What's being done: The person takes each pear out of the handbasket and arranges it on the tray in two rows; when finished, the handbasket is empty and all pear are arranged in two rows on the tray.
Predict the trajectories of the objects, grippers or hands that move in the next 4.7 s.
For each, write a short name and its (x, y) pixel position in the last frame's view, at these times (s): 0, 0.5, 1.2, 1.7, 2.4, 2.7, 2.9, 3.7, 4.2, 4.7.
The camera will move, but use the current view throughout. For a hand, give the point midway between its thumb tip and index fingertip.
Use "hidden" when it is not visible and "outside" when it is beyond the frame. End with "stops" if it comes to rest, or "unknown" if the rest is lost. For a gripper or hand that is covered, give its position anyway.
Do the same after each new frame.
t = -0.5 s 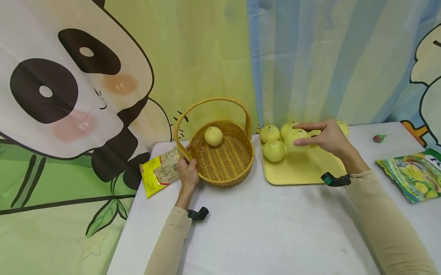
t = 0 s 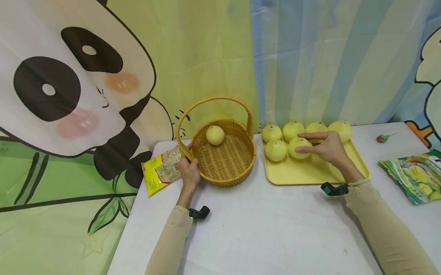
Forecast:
yellow-green pear: (215, 135) (215, 135) (215, 135) (215, 135) (214, 135) (215, 140) (214, 144) (235, 145) (290, 132) (327, 136)
right hand: (298, 143) (298, 144) (261, 135) (219, 132) (210, 131) (211, 138) (210, 142) (233, 142) (289, 128) (328, 130)

